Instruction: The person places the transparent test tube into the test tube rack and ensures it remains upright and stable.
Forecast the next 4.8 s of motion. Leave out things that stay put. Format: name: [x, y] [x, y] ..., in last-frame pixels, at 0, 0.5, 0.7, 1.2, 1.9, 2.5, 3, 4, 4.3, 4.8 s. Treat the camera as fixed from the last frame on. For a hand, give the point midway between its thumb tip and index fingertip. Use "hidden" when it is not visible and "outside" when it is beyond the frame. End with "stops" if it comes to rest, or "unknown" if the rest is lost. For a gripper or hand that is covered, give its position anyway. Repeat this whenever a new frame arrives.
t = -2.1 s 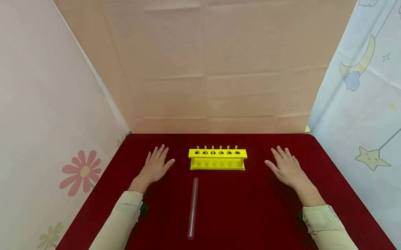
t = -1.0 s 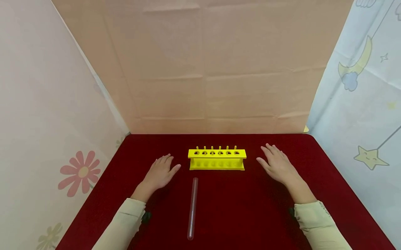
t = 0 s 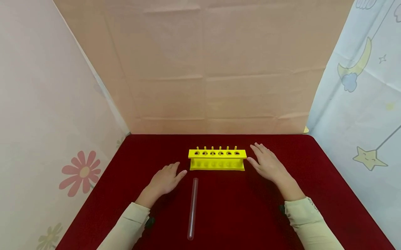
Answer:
left hand: [184, 169] [187, 171] [188, 172] [190, 174] [193, 181] [193, 189] [196, 193] [197, 197] stops
right hand: [254, 153] [250, 153] [248, 153] [245, 154] stops

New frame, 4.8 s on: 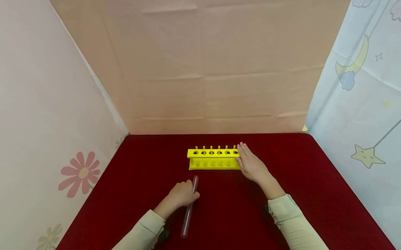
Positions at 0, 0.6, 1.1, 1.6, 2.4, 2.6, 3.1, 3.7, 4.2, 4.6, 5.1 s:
transparent test tube: [190, 206] [190, 202] [191, 199] [192, 196] [194, 192] [195, 191] [197, 187] [202, 179] [203, 172] [205, 168] [209, 165]
left hand: [196, 197] [199, 193] [200, 189] [201, 185] [203, 182] [203, 180] [204, 177] [208, 170] [209, 163] [211, 159] [214, 158]

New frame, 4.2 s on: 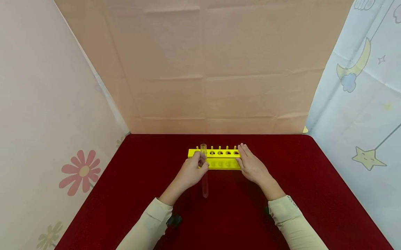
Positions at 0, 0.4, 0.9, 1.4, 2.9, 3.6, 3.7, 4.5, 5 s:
transparent test tube: [204, 172] [206, 168] [210, 165] [212, 162] [219, 153] [221, 149] [221, 148] [224, 142] [226, 139]
left hand: [210, 163] [212, 160] [215, 158] [217, 154] [225, 144] [228, 141] [229, 140] [231, 133] [232, 130]

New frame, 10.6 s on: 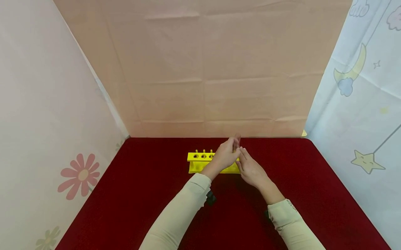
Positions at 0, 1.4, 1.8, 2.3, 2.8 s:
left hand: [244, 148] [233, 150] [228, 150] [219, 150] [213, 151]

